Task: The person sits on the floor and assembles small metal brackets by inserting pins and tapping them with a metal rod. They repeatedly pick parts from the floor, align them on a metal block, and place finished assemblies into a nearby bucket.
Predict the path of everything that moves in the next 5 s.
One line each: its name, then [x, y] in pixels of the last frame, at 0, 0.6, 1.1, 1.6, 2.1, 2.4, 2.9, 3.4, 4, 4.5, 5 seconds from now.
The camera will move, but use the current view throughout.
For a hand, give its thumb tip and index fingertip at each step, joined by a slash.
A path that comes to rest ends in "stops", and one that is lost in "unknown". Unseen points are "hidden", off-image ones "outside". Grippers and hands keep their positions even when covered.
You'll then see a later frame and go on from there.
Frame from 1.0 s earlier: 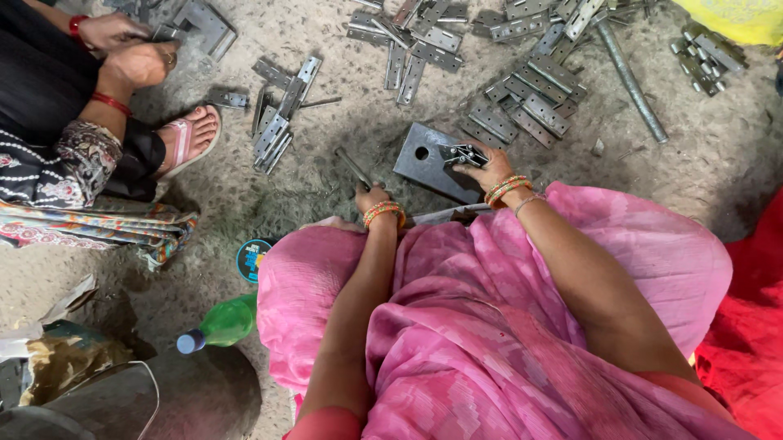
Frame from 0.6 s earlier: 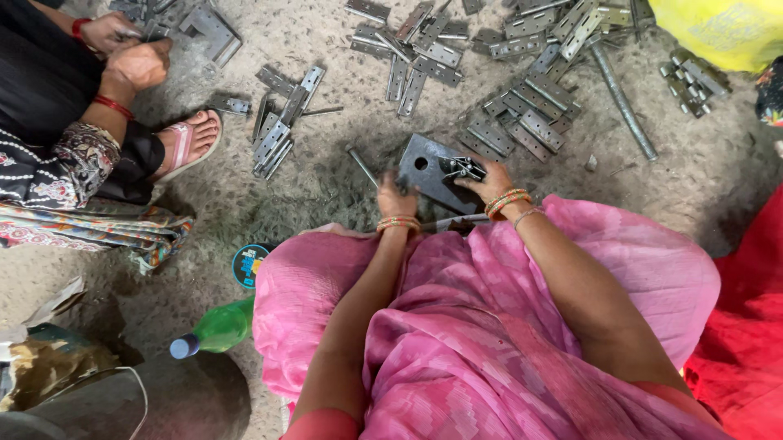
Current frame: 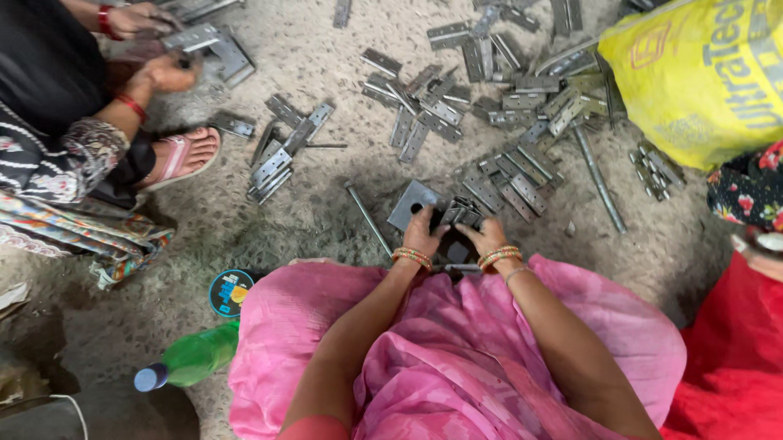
stack of metal hinges: [460, 215] [465, 222] [471, 222] [453, 223] [318, 223] outside hidden hidden hidden hidden hidden
left hand: [453, 222]/[437, 198] [461, 225]/[439, 206] [470, 240]/[450, 217] [452, 246]/[438, 217] [324, 257]/[300, 215] outside [132, 281]/[137, 251] [354, 191]/[353, 179] [427, 188]/[420, 180] [436, 191]/[430, 185] [441, 191]/[436, 186]
right hand: [449, 222]/[453, 212] [453, 211]/[452, 210] [471, 221]/[478, 216] [490, 191]/[466, 201] [484, 171]/[456, 181] [460, 172]/[451, 173] [473, 206]/[459, 207] [448, 247]/[444, 235] [486, 218]/[492, 207] [527, 178]/[543, 176] [530, 178]/[539, 174]

